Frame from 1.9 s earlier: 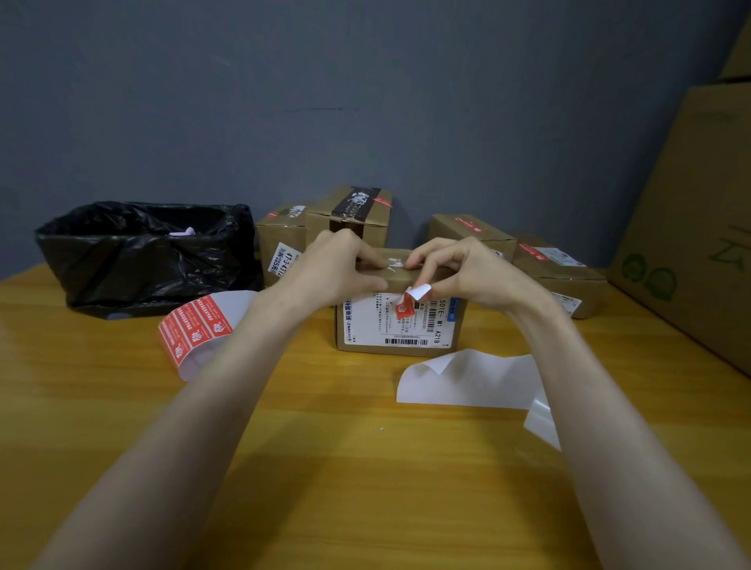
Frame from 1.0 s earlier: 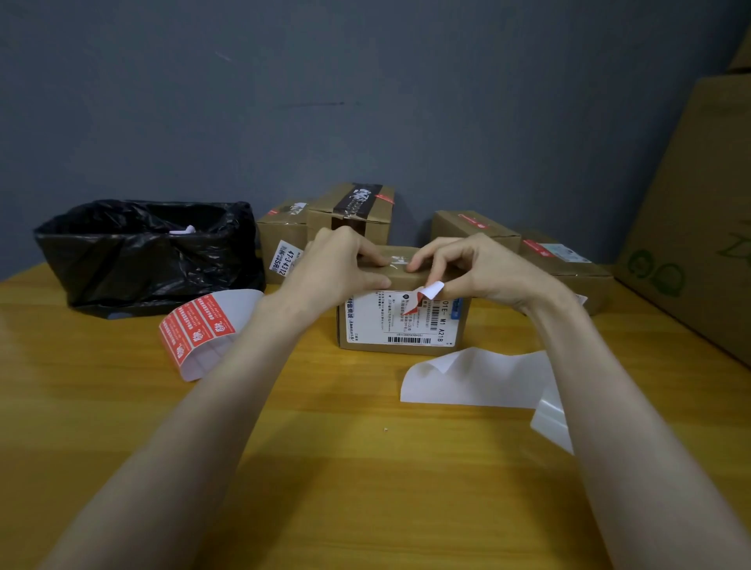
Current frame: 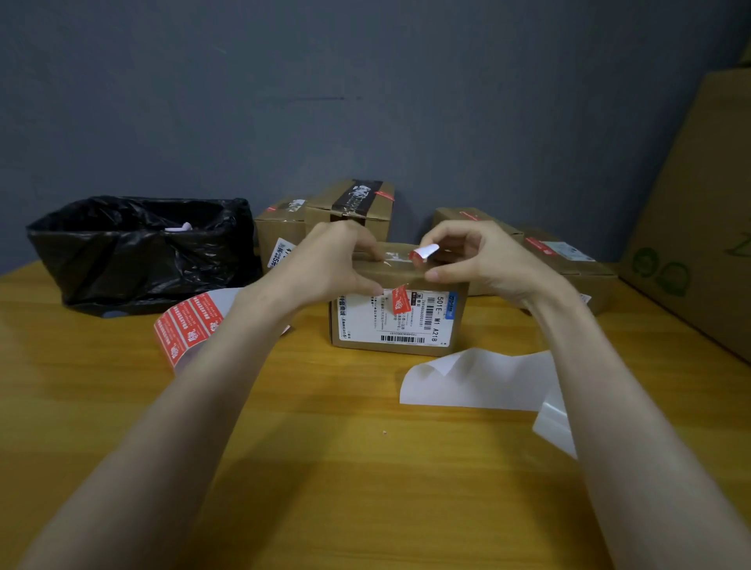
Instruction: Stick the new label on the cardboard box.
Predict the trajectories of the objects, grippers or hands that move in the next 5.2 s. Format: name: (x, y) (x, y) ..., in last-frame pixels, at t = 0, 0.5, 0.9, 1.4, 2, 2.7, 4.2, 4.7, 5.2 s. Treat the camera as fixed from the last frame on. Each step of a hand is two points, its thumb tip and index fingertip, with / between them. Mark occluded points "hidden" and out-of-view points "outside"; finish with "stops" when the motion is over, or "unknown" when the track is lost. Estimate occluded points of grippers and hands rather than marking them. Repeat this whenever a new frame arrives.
torn red sticker: (422, 254) (403, 301) (410, 322) (386, 255) (393, 256) (393, 244) (385, 243) (337, 225) (276, 199)
left hand: (384, 287)/(385, 252) (414, 296)/(407, 297) (423, 324)/(412, 321) (369, 243)/(373, 249) (381, 239)/(385, 247) (391, 235)/(388, 234) (378, 233)/(384, 228) (332, 217)/(336, 210) (272, 194)/(273, 199)
right hand: (426, 277)/(422, 258) (413, 283)/(403, 257) (412, 280)/(403, 257) (417, 222)/(415, 243) (386, 243)/(395, 257) (381, 231)/(395, 255) (381, 233)/(384, 251) (337, 224)/(335, 228) (273, 212)/(294, 177)

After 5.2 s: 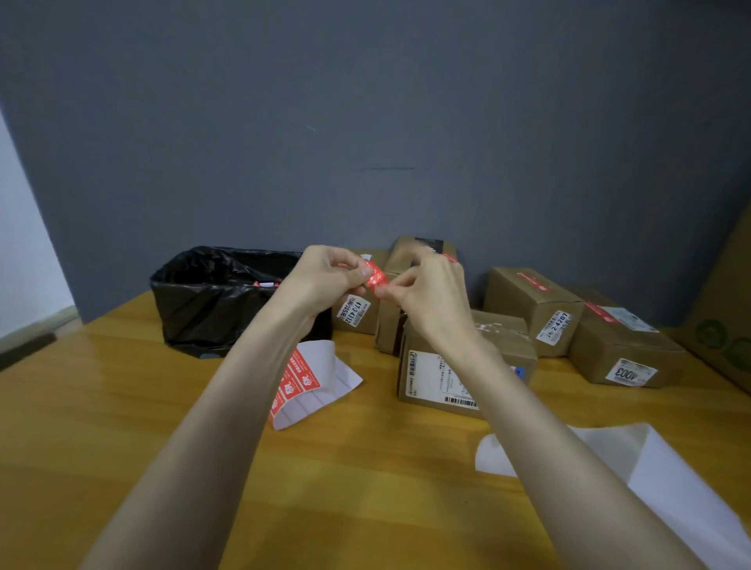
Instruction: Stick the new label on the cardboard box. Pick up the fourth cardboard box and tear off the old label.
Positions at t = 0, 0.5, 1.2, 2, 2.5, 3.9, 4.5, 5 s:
torn red sticker: (373, 275) (326, 254) (288, 240) (275, 252) (263, 260) hidden hidden hidden
left hand: (370, 270)/(372, 276) (313, 244)/(315, 245) (286, 234)/(287, 236) (271, 248)/(273, 254) (259, 261)/(256, 265) (317, 253)/(327, 233) (485, 325)/(494, 314) (614, 468)/(597, 456)
right hand: (371, 287)/(388, 255) (344, 252)/(358, 250) (286, 240)/(290, 244) (282, 253)/(308, 241) (284, 254)/(284, 252) (341, 234)/(325, 237) (499, 291)/(487, 290) (576, 414)/(573, 419)

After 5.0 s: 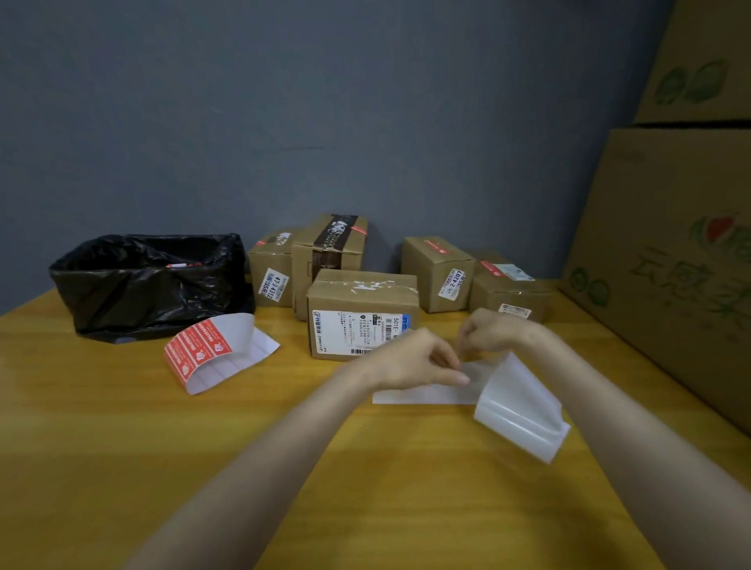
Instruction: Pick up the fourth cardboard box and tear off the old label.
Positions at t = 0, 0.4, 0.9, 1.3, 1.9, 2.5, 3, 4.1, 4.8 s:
long white backing strip with red labels: (505, 394) (490, 374) (441, 322) (443, 315) (458, 307) (451, 323) (451, 334) (452, 335) (437, 353)
intact red rectangular sticker: hidden hidden (411, 327) (421, 294) (444, 266) (436, 279) (434, 283) (493, 249) (436, 232)
left hand: (468, 380)/(461, 376) (470, 348)/(468, 351) (400, 267)/(398, 265) (395, 246)/(399, 247) (430, 276)/(420, 262) (424, 270)/(424, 267) (421, 271)/(428, 265) (426, 276)/(429, 265) (428, 240)/(436, 253)
right hand: (456, 349)/(455, 354) (452, 320)/(467, 348) (467, 235)/(440, 264) (442, 229)/(450, 243) (467, 228)/(471, 233) (419, 259)/(417, 258) (421, 256)/(422, 262) (521, 226)/(512, 226) (444, 225)/(442, 229)

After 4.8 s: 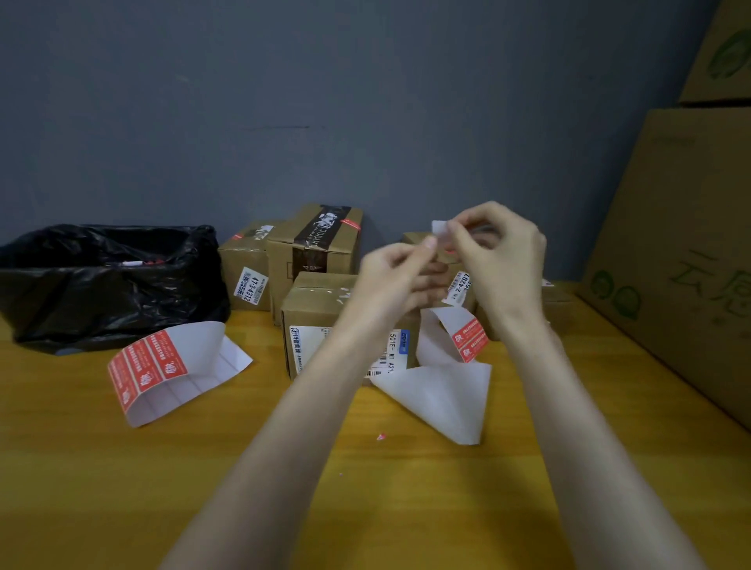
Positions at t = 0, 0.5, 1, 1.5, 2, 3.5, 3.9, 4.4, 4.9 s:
intact red rectangular sticker: (442, 230) (390, 237) (364, 242) (359, 262) (356, 268) (360, 279) (359, 283) stops
left hand: (433, 241)/(442, 258) (377, 255)/(379, 255) (347, 260)/(345, 258) (345, 268)/(343, 262) (339, 270)/(332, 262) (334, 264)/(319, 257) (329, 263)/(316, 252) stops
right hand: (453, 222)/(451, 227) (379, 262)/(383, 262) (377, 246)/(393, 240) (381, 248)/(386, 246) (379, 252)/(385, 253) (382, 267)/(402, 252) (393, 269)/(399, 258) (383, 272)/(397, 252) (381, 274)/(398, 252)

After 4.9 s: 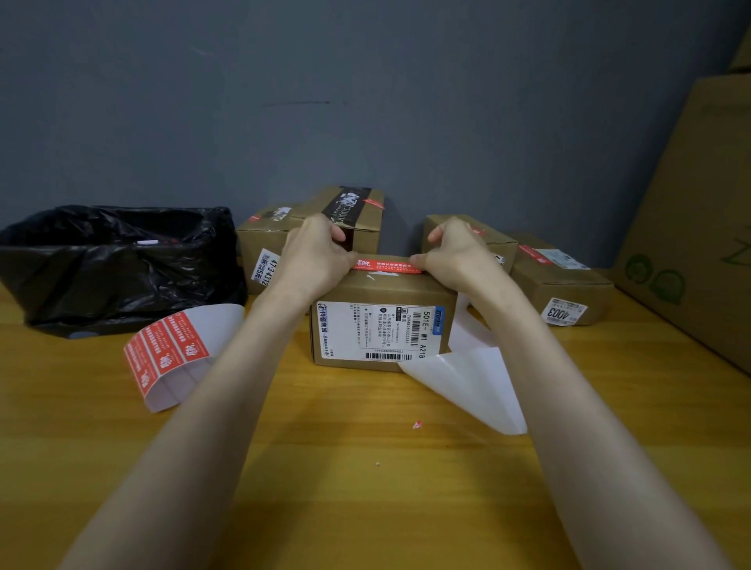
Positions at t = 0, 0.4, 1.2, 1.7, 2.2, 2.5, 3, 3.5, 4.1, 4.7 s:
left hand: (356, 247)/(343, 232) (356, 250)/(344, 236) (370, 240)/(355, 243) (381, 246)/(356, 244) (376, 263)/(354, 252) (394, 256)/(360, 248) (361, 263)/(349, 249) (356, 245)/(344, 238) (363, 261)/(347, 247) (370, 255)/(347, 243)
right hand: (412, 252)/(428, 229) (411, 253)/(429, 229) (393, 245)/(422, 244) (389, 247)/(418, 245) (406, 266)/(424, 243) (401, 256)/(425, 245) (408, 271)/(425, 252) (413, 257)/(432, 246) (406, 264)/(425, 249) (389, 264)/(418, 252)

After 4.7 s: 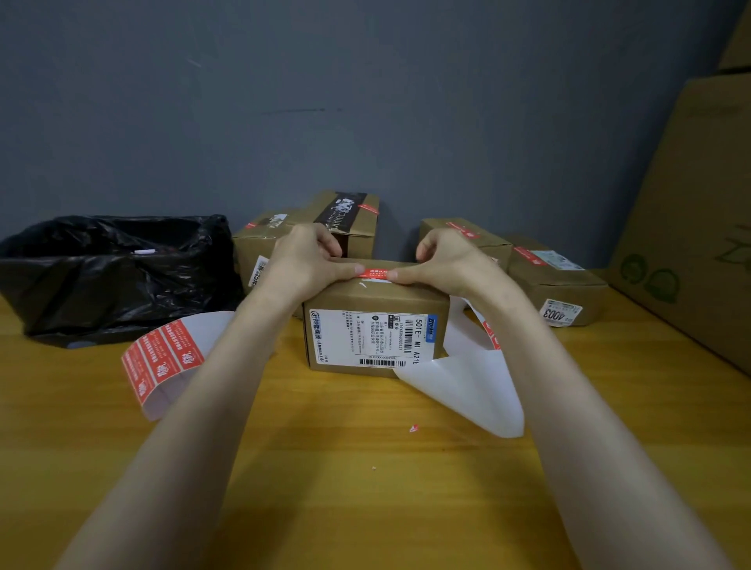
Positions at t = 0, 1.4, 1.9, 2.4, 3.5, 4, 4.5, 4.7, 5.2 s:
small cardboard box with white shipping label: (375, 317) (396, 273) (429, 229) (424, 225) (421, 267) (421, 252) stops
intact red rectangular sticker: (377, 274) (385, 213) (426, 197) (427, 199) (418, 231) (420, 219) stops
left hand: (364, 260)/(341, 249) (379, 231)/(359, 221) (463, 233)/(413, 188) (452, 260)/(415, 205) (421, 276)/(401, 256) (426, 296)/(417, 272) (420, 312)/(412, 269) (416, 312)/(411, 272) (424, 314)/(414, 270)
right hand: (383, 269)/(412, 256) (482, 312)/(466, 306) (457, 222)/(451, 250) (439, 238)/(434, 228) (455, 260)/(451, 273) (442, 277)/(430, 283) (424, 293)/(419, 270) (421, 296)/(415, 269) (431, 292)/(430, 267)

